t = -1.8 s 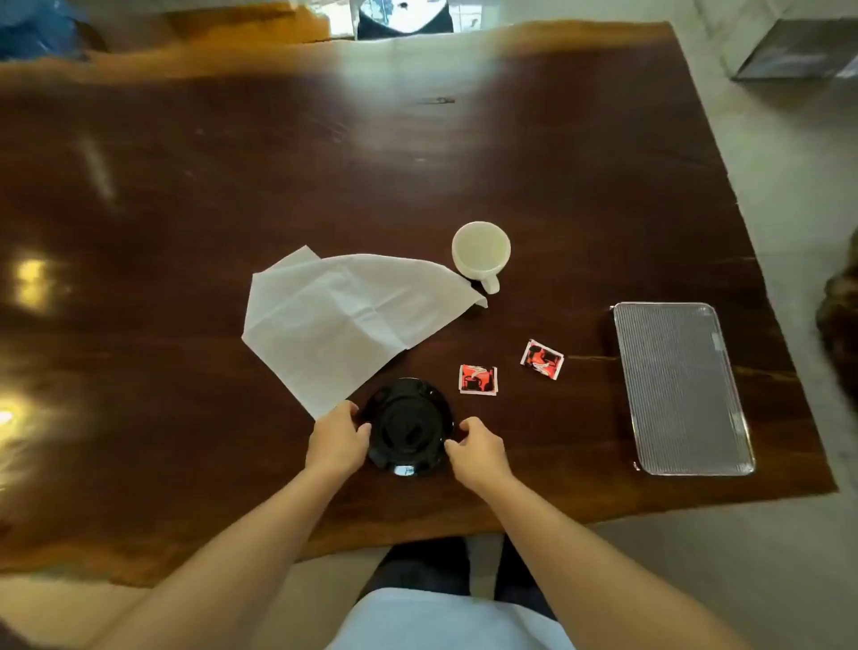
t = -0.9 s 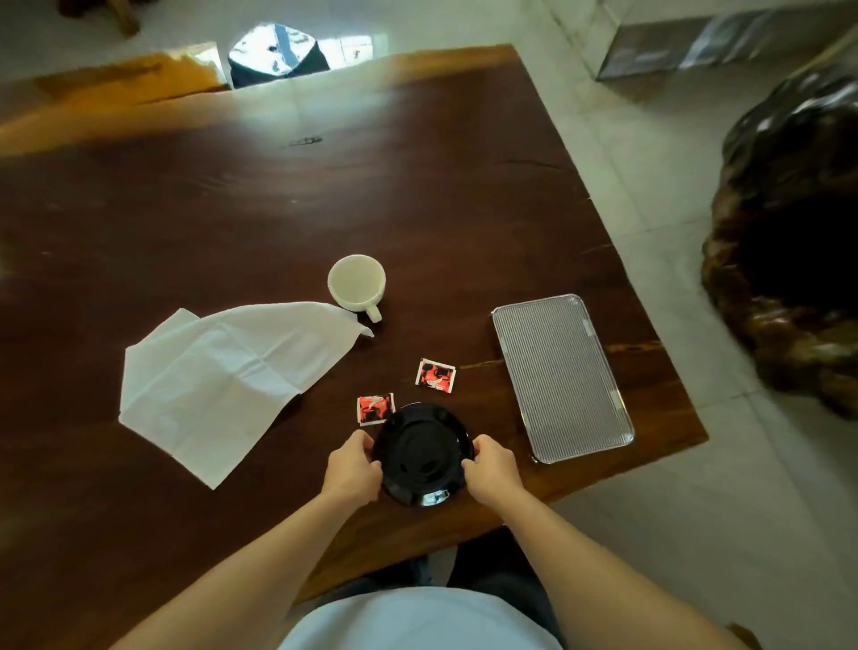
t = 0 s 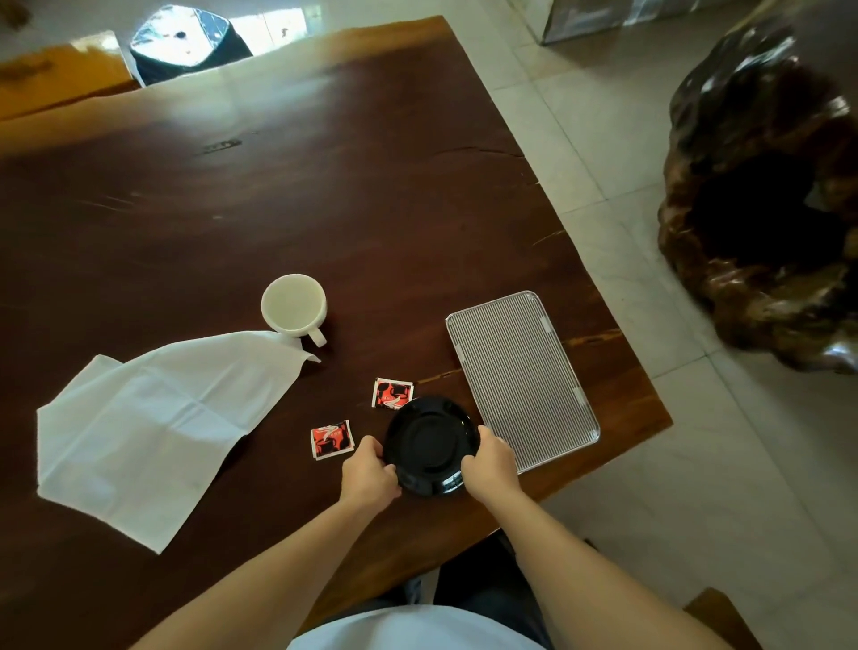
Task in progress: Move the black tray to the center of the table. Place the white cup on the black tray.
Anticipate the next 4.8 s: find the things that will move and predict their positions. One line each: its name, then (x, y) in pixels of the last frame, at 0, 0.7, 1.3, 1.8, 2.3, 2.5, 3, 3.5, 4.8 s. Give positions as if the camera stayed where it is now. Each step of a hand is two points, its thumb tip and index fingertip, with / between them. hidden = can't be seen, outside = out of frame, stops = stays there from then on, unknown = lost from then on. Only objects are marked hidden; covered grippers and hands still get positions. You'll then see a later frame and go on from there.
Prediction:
white cup: (294, 307) (294, 307) (294, 307) (291, 305) (308, 320) (335, 338) (405, 385) (431, 426) (425, 430)
left hand: (389, 465)/(386, 450) (381, 453)/(382, 442) (287, 353)/(278, 339) (299, 334)/(273, 296) (317, 348)/(291, 305) (344, 369)/(317, 321) (420, 419)/(384, 369) (442, 459)/(404, 411) (421, 483)/(378, 430)
right hand: (474, 457)/(485, 421) (470, 440)/(471, 422) (362, 336)/(359, 314) (312, 324)/(309, 265) (307, 336)/(322, 293) (328, 359)/(348, 311) (400, 407)/(409, 361) (428, 455)/(433, 397) (439, 453)/(435, 379)

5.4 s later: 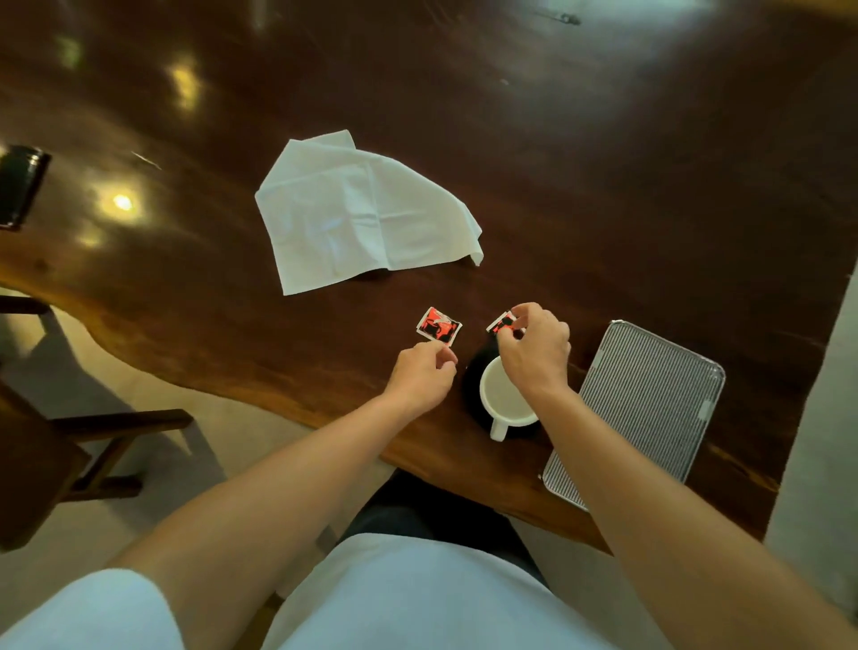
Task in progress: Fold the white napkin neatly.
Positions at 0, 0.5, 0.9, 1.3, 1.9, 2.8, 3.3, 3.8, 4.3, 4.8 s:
white cloth napkin: (358, 213) (358, 213) (358, 213) (351, 217) (419, 205) outside (508, 194) (508, 230) (506, 228) (506, 219)
left hand: (447, 359)/(453, 357) (441, 324)/(438, 314) (439, 291)/(435, 281) (455, 257)/(453, 243) (404, 198)/(410, 191) outside (374, 246)/(391, 240) (399, 168)/(398, 179) (408, 135)/(410, 154) (437, 150)/(418, 127)
right hand: (506, 325)/(512, 310) (506, 315)/(513, 297) (482, 284)/(491, 268) (469, 255)/(467, 255) (562, 170)/(552, 187) outside (656, 267)/(645, 291) (647, 189)/(636, 208) (651, 169)/(636, 197) (610, 165)/(627, 170)

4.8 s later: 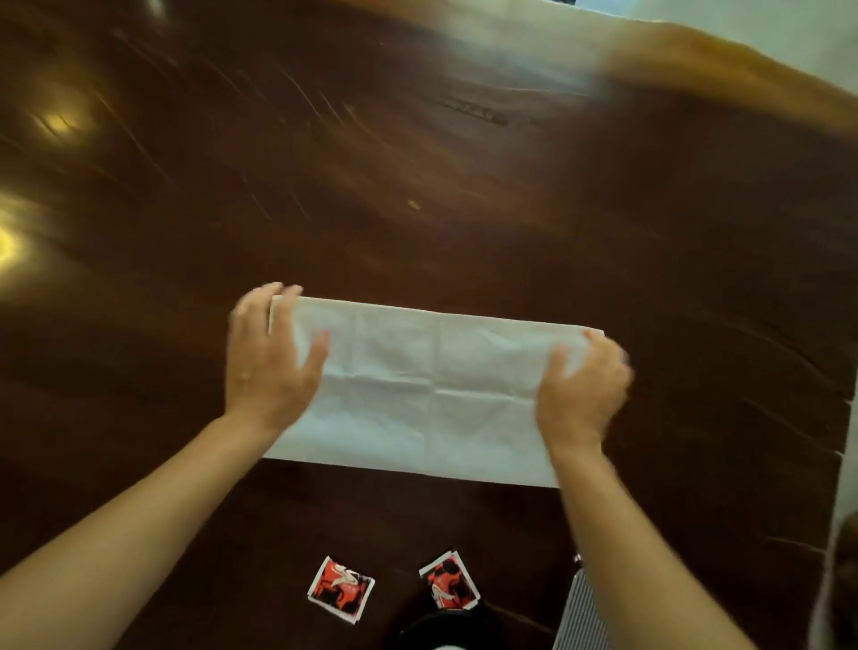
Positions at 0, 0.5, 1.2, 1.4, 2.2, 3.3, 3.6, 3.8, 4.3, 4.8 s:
white cloth napkin: (432, 391) (430, 389) (428, 382) (471, 387) (468, 378) (487, 274) (444, 363) stops
left hand: (320, 328)/(291, 291) (351, 387)/(335, 332) (385, 452)/(323, 418) (438, 462)/(404, 411) (414, 344)/(432, 319) (358, 292)/(373, 287) (315, 473)/(347, 458) (349, 401)/(361, 388) (400, 294)/(380, 269) (398, 308)/(390, 304)
right hand: (562, 344)/(583, 338) (471, 398)/(491, 352) (510, 305)/(536, 257) (498, 419)/(523, 386) (540, 429)/(552, 403) (632, 354)/(625, 339) (537, 479)/(523, 472) (543, 430)/(532, 413) (529, 302)/(532, 296) (509, 319)/(504, 318)

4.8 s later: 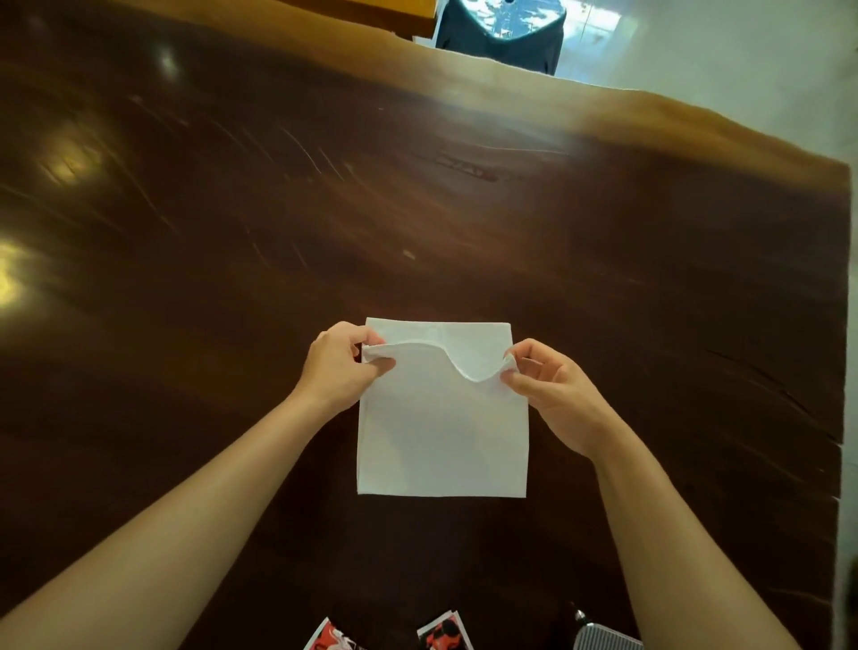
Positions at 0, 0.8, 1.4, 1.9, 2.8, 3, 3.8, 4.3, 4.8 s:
white cloth napkin: (441, 409) (428, 396) (441, 397) (443, 395) (478, 438) (487, 472) (471, 477) (469, 486) (469, 495)
left hand: (393, 356)/(385, 351) (418, 397)/(398, 338) (379, 396)/(377, 356) (387, 385)/(378, 343) (411, 370)/(418, 354) (423, 416)/(445, 396) (417, 443)/(395, 415) (409, 473)/(401, 469) (412, 479)/(396, 429)
right hand: (501, 368)/(496, 367) (427, 384)/(439, 337) (496, 409)/(513, 368) (504, 410)/(521, 369) (550, 380)/(541, 388) (577, 425)/(563, 437) (543, 489)/(559, 469) (539, 509)/(559, 497) (557, 502)/(567, 469)

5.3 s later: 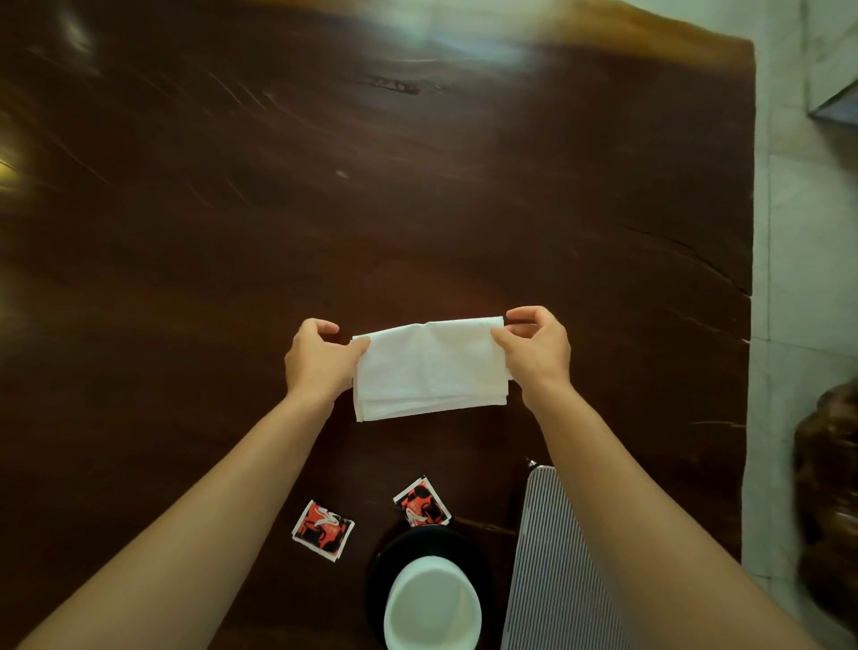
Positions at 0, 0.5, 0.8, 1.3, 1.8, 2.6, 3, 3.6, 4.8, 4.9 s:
white cloth napkin: (430, 369) (432, 334) (438, 325) (435, 373) (423, 359) outside hidden hidden (300, 347) (311, 381)
left hand: (363, 335)/(332, 325) (378, 341)/(351, 317) (392, 326)/(360, 345) (407, 328)/(394, 326) (378, 296)/(374, 277) (373, 524)/(404, 441) unknown
right hand: (497, 326)/(509, 312) (484, 310)/(500, 269) (515, 283)/(524, 278) (428, 358)/(445, 339) (387, 312)/(413, 349) (369, 591)/(380, 356) unknown

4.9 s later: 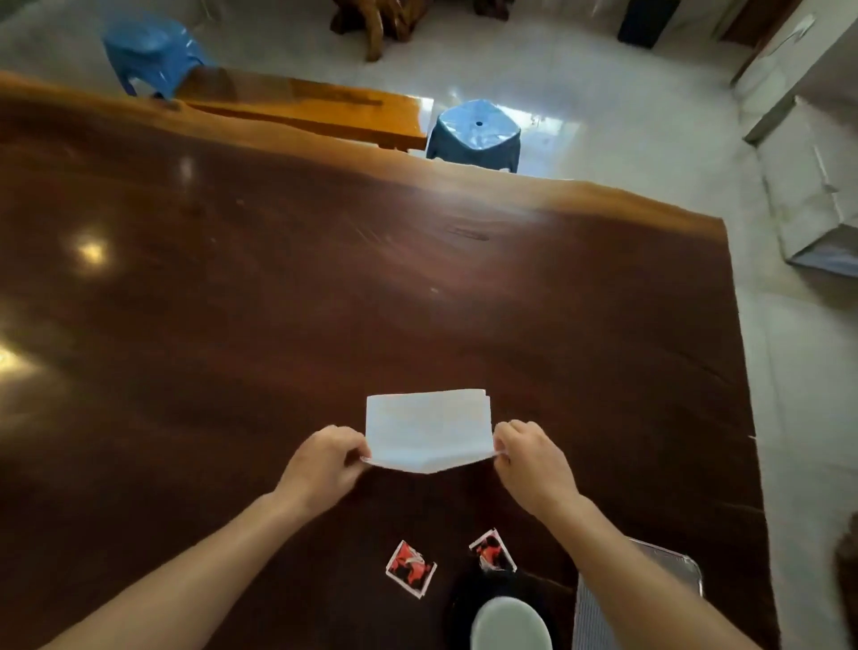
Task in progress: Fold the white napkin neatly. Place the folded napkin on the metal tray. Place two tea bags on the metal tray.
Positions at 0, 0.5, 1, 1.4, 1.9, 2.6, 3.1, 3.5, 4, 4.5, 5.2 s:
white cloth napkin: (429, 430) (432, 445) (434, 453) (448, 461) (521, 560) outside outside (657, 627) (645, 586) stops
left hand: (366, 465)/(369, 461) (381, 421)/(380, 420) (383, 438)/(354, 434) (406, 474)/(410, 451) (503, 593)/(541, 552) outside outside (640, 595)/(630, 593) (628, 590)/(627, 574) (557, 550)/(559, 525) (402, 591)/(418, 547)
right hand: (506, 450)/(500, 452) (493, 421)/(494, 416) (479, 451)/(497, 446) (490, 452)/(496, 435) (502, 587)/(500, 547) outside outside (703, 624)/(692, 623) (680, 613)/(682, 579) (630, 582)/(625, 546) (487, 554)/(500, 525)

